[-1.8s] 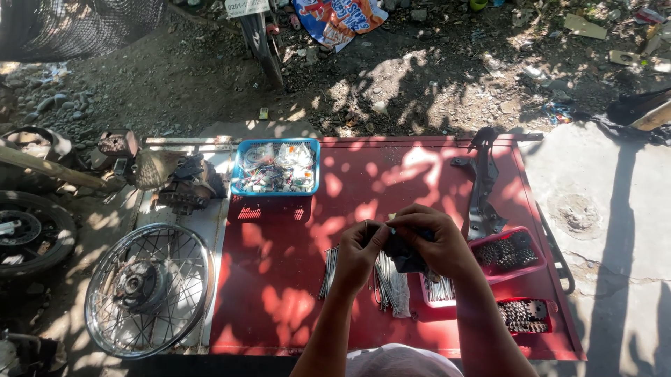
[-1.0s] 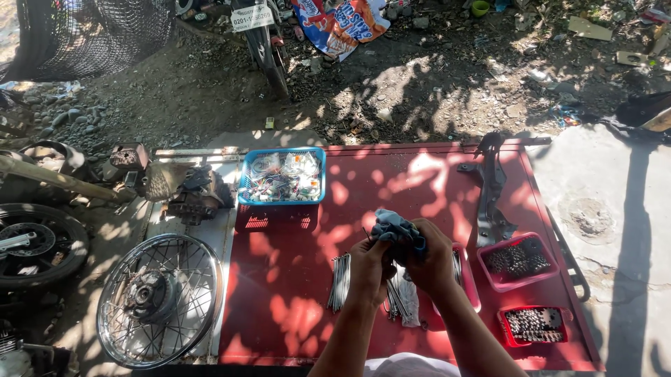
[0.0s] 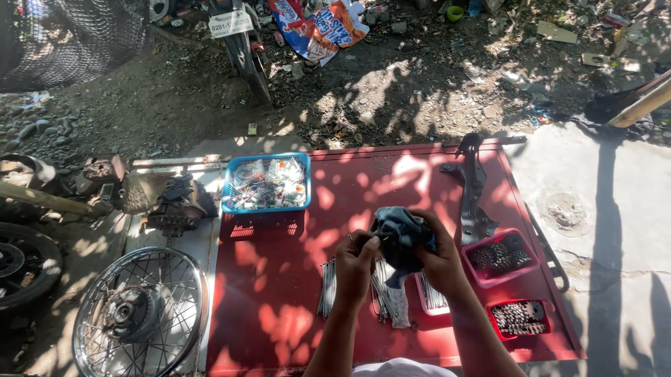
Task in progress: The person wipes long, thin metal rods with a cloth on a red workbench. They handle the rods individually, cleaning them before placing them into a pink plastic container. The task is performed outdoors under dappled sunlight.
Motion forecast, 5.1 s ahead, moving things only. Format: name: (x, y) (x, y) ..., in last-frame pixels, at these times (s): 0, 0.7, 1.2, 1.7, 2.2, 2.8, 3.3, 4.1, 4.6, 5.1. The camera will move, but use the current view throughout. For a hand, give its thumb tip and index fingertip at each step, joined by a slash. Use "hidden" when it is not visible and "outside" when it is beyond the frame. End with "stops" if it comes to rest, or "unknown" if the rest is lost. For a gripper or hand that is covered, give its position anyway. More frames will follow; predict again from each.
blue-grey cloth: (402, 237) (451, 265) (464, 272) (471, 251) (424, 226) (376, 230) (357, 236) (404, 227) (391, 220) (431, 202)
thin metal spoke: (362, 242) (431, 249) (445, 255) hidden hidden hidden hidden hidden hidden hidden
thin metal spoke: hidden hidden hidden hidden hidden hidden hidden (378, 245) (408, 211) (407, 220)
left hand: (375, 238)/(379, 244) (439, 248)/(440, 253) (448, 258)/(449, 258) (427, 242)/(429, 247) (427, 241)/(430, 253) (368, 248)/(371, 260) (352, 261)/(350, 269) (355, 260)/(360, 266) (375, 236)/(375, 261) (374, 231)/(376, 252)
right hand: (411, 249)/(401, 219) (444, 248)/(440, 246) (463, 250)/(458, 250) (473, 226)/(467, 227) (436, 231)/(435, 231) (377, 230)/(381, 240) (361, 231)/(364, 243) (424, 211)/(421, 220) (403, 217)/(403, 227) (453, 194)/(457, 196)

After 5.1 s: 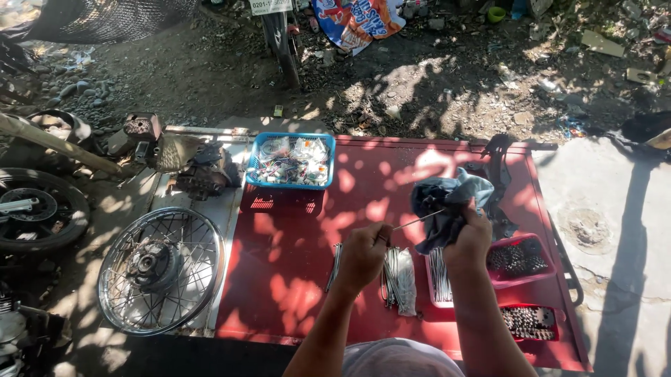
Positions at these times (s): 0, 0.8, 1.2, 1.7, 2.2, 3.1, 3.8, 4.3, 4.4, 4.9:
blue-grey cloth: (447, 204) (451, 205) (443, 213) (457, 211) (437, 218) (410, 213) (438, 223) (424, 223) (440, 221) (462, 215)
thin metal spoke: (421, 219) (431, 212) (433, 216) (419, 214) (413, 214) hidden (421, 232) (427, 216) (429, 219) (443, 235)
left hand: (388, 227)/(388, 247) (406, 221)/(400, 233) (405, 228)/(404, 227) (384, 221)/(381, 224) (373, 217)/(377, 226) (396, 227)/(396, 222) (405, 240)/(409, 239) (421, 230)/(425, 233) (428, 235)/(431, 241) (439, 240)/(440, 243)
right hand: (471, 198)/(474, 200) (461, 191)/(454, 195) (450, 205)/(453, 207) (464, 199)/(467, 203) (451, 202)/(450, 201) (395, 220)/(405, 220) (441, 210)/(443, 216) (439, 216)/(433, 220) (461, 202)/(449, 207) (469, 205)/(467, 224)

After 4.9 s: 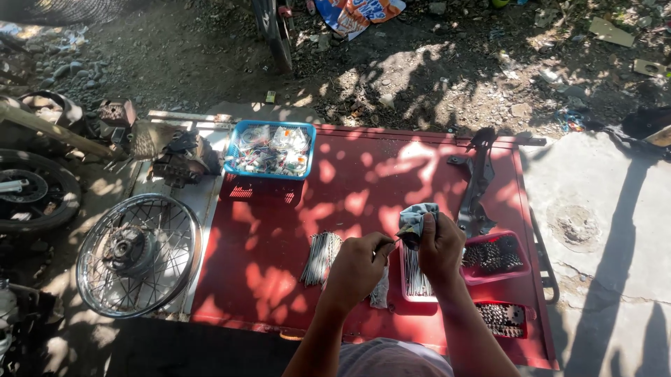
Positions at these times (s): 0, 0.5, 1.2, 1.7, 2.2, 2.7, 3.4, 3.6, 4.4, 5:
blue-grey cloth: (416, 222) (394, 250) (366, 284) (376, 229) (369, 260) (367, 212) (383, 213) (380, 219) (388, 227) (413, 244)
thin metal spoke: (394, 242) (367, 241) (340, 249) (357, 229) (343, 235) (345, 212) (365, 216) (383, 213) (360, 207) (345, 203)
left hand: (387, 247)/(389, 250) (357, 231)/(360, 252) (325, 230)/(313, 248) (356, 239)/(350, 237) (326, 210)/(327, 232) (329, 215)/(338, 224) (334, 227)/(339, 238) (345, 228)/(349, 237) (349, 241)/(353, 250) (365, 222)/(368, 222)
right hand: (423, 213)/(422, 231) (411, 218)/(402, 228) (356, 259)/(370, 278) (386, 208)/(384, 229) (367, 237)/(374, 258) (379, 203)/(383, 199) (411, 191)/(406, 188) (390, 210)/(383, 210) (395, 218)/(393, 215) (438, 226)/(427, 232)

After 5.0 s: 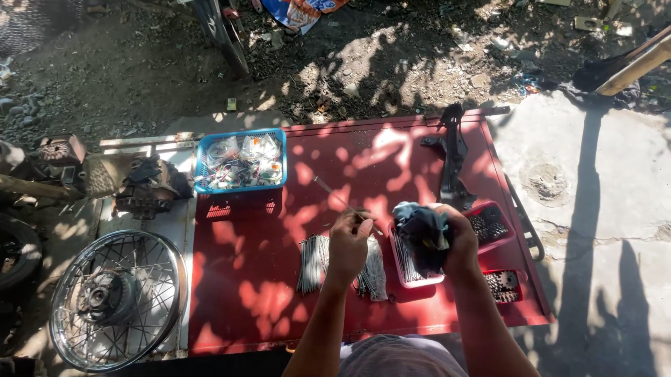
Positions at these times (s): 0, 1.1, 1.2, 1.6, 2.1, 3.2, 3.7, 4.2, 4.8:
blue-grey cloth: (421, 232) (430, 275) (429, 275) (419, 282) (391, 306) (388, 311) (382, 300) (394, 279) (363, 233)
thin metal spoke: (346, 203) (420, 244) (419, 241) (419, 237) hidden hidden hidden hidden hidden
thin metal spoke: hidden hidden hidden hidden hidden hidden (368, 278) (372, 271) (362, 254)
left hand: (370, 219)/(373, 219) (422, 262)/(418, 259) (423, 261)/(417, 258) (414, 272)/(408, 275) (381, 292)/(385, 288) (380, 289)/(378, 288) (365, 276)/(374, 282) (365, 255)/(364, 255) (375, 255)/(377, 268)
right hand: (443, 210)/(433, 218) (420, 256)/(421, 258) (422, 256)/(423, 257) (414, 257)/(414, 259) (398, 301)/(391, 296) (378, 290)/(380, 287) (381, 284)/(376, 281) (401, 256)/(397, 253) (381, 246)/(380, 248)

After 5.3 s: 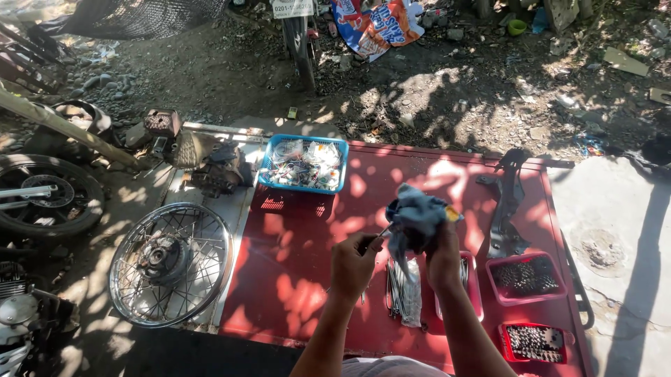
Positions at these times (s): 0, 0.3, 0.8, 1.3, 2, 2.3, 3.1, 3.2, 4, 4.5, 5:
blue-grey cloth: (417, 219) (391, 233) (413, 263) (412, 263) (414, 244) (403, 228) (422, 247) (419, 256) (422, 260) (437, 211) (417, 226)
thin metal spoke: (385, 230) (373, 249) (387, 249) (385, 243) (383, 236) (383, 232) (395, 231) (397, 231) (392, 243) (425, 238) (392, 232)
left hand: (381, 240)/(381, 243) (392, 239)/(391, 251) (387, 254)/(381, 265) (377, 246)/(376, 243) (393, 232)/(386, 255) (377, 214)/(364, 231) (405, 230)/(405, 239) (403, 231)/(400, 233) (387, 225)/(388, 242) (425, 258)/(425, 264) (394, 239)/(386, 230)
right hand: (446, 215)/(423, 219) (400, 235)/(399, 236) (408, 243)/(417, 261) (412, 249)/(421, 264) (425, 220)/(416, 226) (416, 223)/(422, 243) (435, 209)/(435, 226) (426, 225)/(437, 244) (431, 225)/(429, 239) (454, 206)/(447, 224) (423, 224)/(439, 239)

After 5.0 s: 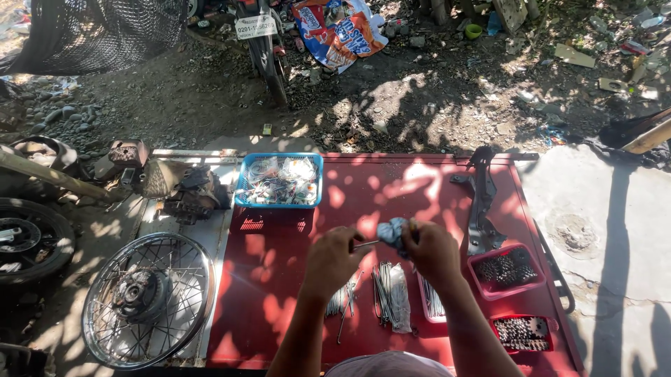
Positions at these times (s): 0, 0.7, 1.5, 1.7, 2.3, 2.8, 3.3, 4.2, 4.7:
blue-grey cloth: (393, 234) (385, 250) (385, 260) (402, 231) (420, 233) (419, 232) (417, 239) (342, 249) (375, 237)
thin metal spoke: (369, 243) (350, 239) (353, 245) (387, 245) (406, 232) (399, 238) (359, 228) (373, 244) (352, 261)
left hand: (370, 250)/(362, 241) (343, 226)/(336, 225) (366, 246)/(364, 248) (389, 253)/(389, 254) (376, 242)/(378, 258) (361, 253)/(367, 269) (324, 257)/(333, 271) (332, 272)/(331, 291) (337, 268)/(340, 285)
right hand: (398, 231)/(415, 244) (384, 239)/(402, 259) (394, 246)/(404, 260) (412, 229)/(426, 238) (453, 214)/(436, 212) (443, 215)/(427, 221) (443, 232)/(430, 223) (354, 264)/(355, 258) (390, 237)/(380, 236)

